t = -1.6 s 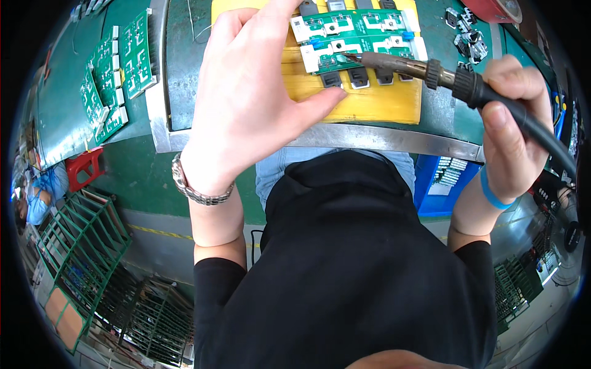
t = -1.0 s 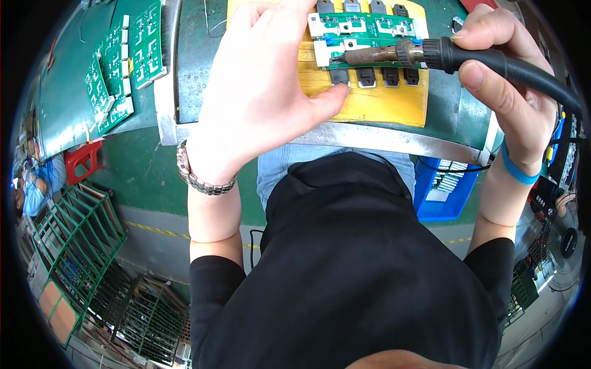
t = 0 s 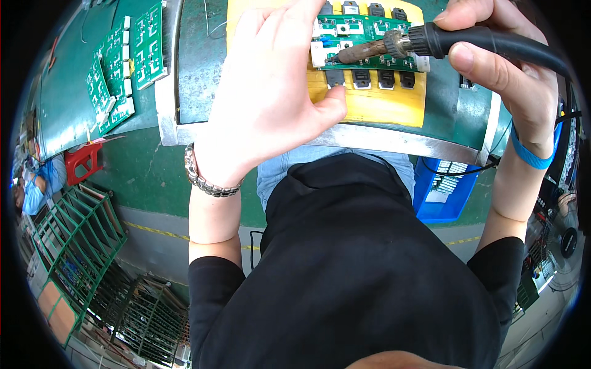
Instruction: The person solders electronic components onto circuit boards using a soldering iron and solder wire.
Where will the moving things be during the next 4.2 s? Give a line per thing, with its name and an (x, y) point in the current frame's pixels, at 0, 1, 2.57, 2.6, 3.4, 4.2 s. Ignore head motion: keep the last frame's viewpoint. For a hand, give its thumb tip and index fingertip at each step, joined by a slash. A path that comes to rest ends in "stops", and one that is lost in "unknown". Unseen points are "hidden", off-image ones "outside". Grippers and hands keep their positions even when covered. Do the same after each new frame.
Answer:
soldering iron: (426, 40) (424, 39) (440, 47) (441, 48) (483, 69) (456, 61)
right hand: (448, 66)/(455, 29) (450, 66)/(454, 30) (465, 63)/(474, 34) (468, 65)/(470, 35) (514, 101)/(502, 66) (484, 82)/(475, 50)

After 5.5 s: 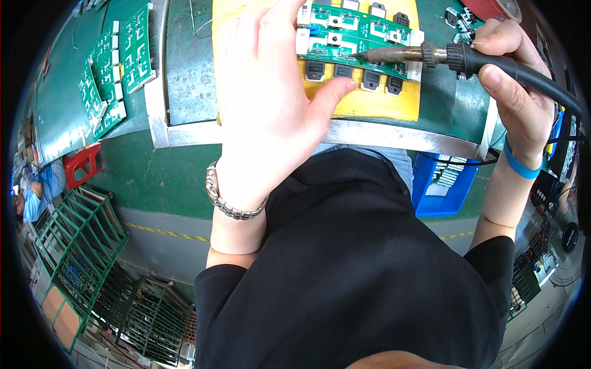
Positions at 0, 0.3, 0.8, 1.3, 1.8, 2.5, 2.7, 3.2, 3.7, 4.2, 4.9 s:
soldering iron: (461, 58) (489, 63) (473, 73) (472, 76) (471, 71) (485, 87) (480, 93) (479, 95) (473, 78) (472, 73) (497, 96)
left hand: (338, 82)/(305, 2) (336, 80)/(299, 0) (356, 124)/(371, 98) (360, 124)/(370, 91) (365, 128)/(370, 90) (368, 132)/(369, 95) (362, 131)/(370, 96) (359, 129)/(371, 95) (366, 129)/(373, 97) (367, 129)/(376, 95) (370, 136)/(386, 101)
right hand: (489, 81)/(478, 50) (520, 97)/(505, 53) (498, 100)/(491, 67) (495, 104)/(490, 67) (493, 98)/(489, 64) (503, 121)/(505, 86) (494, 124)/(503, 91) (493, 126)/(501, 94) (492, 109)/(492, 72) (495, 102)/(488, 67) (519, 132)/(521, 91)

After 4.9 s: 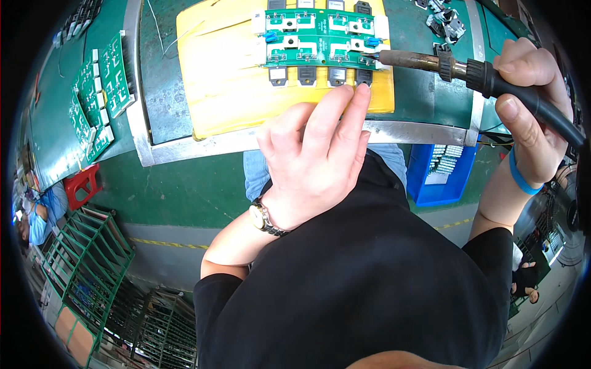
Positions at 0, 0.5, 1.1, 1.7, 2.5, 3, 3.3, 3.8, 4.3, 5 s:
soldering iron: (479, 76) (508, 66) (508, 57) (512, 66) (467, 76) (445, 63) (444, 59) (443, 52) (442, 53) (456, 70)
green circuit board with black transistors: (321, 38) (319, 38) (330, 35) (302, 23) (313, 36) (319, 36) stops
left hand: (350, 132)/(360, 95) (336, 133)/(344, 108) (372, 74)/outside (289, 76)/outside (329, 121)/(338, 81) (346, 129)/(338, 87) (351, 129)/(338, 87) (356, 127)/(339, 86) (353, 128)/(329, 86) (351, 127)/(333, 87)
right hand: (508, 112)/(505, 67) (535, 106)/(526, 65) (526, 84)/(523, 59) (530, 87)/(526, 62) (492, 100)/(492, 68) (469, 90)/(466, 52) (472, 88)/(467, 50) (469, 81)/(462, 43) (468, 80)/(462, 46) (476, 98)/(476, 61)

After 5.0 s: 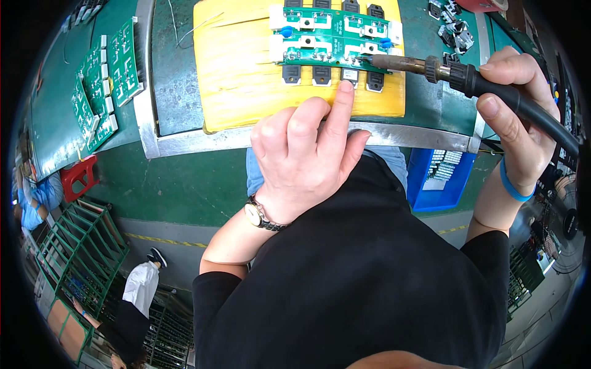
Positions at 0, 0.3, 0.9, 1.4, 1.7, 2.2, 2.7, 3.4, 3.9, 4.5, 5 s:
soldering iron: (464, 78) (465, 84) (483, 80) (446, 54) (442, 47) (459, 50) (457, 54) (508, 65) (475, 72) (478, 69) (488, 71)
green circuit board with black transistors: (336, 39) (339, 39) (346, 39) (349, 37) (348, 37) (352, 39) (349, 38) (339, 39) stops
right hand: (482, 106)/(483, 71) (481, 110)/(483, 76) (504, 112)/(500, 72) (473, 80)/(466, 43) (469, 73)/(462, 37) (485, 75)/(477, 39) (486, 77)/(477, 41) (534, 92)/(519, 59) (496, 97)/(491, 66) (501, 92)/(493, 64) (510, 96)/(504, 66)

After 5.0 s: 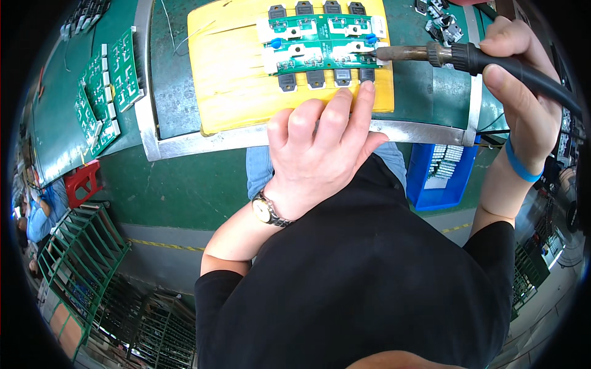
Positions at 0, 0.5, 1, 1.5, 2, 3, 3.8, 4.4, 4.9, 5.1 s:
soldering iron: (465, 57) (461, 110) (438, 137) (434, 131) (471, 134) hidden hidden hidden hidden hidden
green circuit board with black transistors: (322, 43) (326, 41) (319, 44) (317, 44) (321, 44) (303, 50) (116, 9) hidden hidden hidden
left hand: (380, 133)/(365, 91) (381, 133)/(369, 89) (367, 127)/(361, 88) (366, 124)/(359, 87) (364, 124)/(364, 86) (263, 92)/(259, 36) unknown
right hand: (492, 81)/(485, 51) (465, 131)/(491, 118) (416, 158)/(462, 150) (412, 155)/(456, 145) (445, 161)/(487, 154) (552, 94)/(549, 84) (510, 66)/(501, 51) (481, 85)/(482, 75) stops

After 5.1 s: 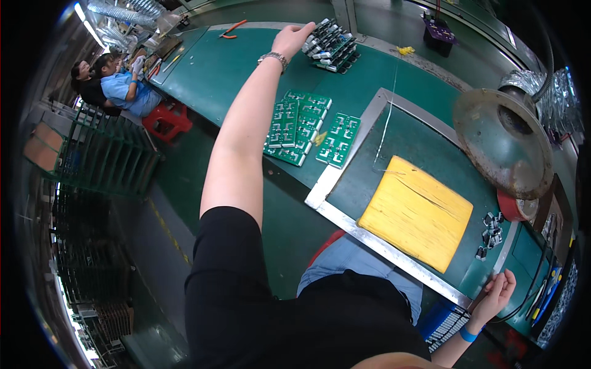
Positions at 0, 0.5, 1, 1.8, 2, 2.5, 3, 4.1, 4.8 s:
green circuit board with black transistors: (319, 36) (317, 32) (321, 39) (327, 32) (333, 32) (328, 33) (333, 33) (392, 62) (385, 65)
stack of assembled circuit boards: (334, 49) (329, 46) (332, 48) (336, 47) (338, 47) (334, 48) (339, 48) (381, 59) (375, 60)
left hand: (312, 27)/(297, 30) (310, 27)/(308, 32) (320, 31)/(317, 39) (330, 29)/(330, 32) (337, 31)/(336, 35) (334, 30)/(331, 39) (341, 32)/(337, 41) (388, 72)/(368, 30) (379, 70)/(373, 31)
right hand: (502, 275)/(505, 269) (503, 273)/(506, 267) (502, 273)/(506, 269) (504, 271)/(509, 265) (479, 227)/(484, 213) (444, 162)/(439, 144) (464, 173)/(463, 153) (482, 196)/(482, 174) (484, 207)/(485, 189)

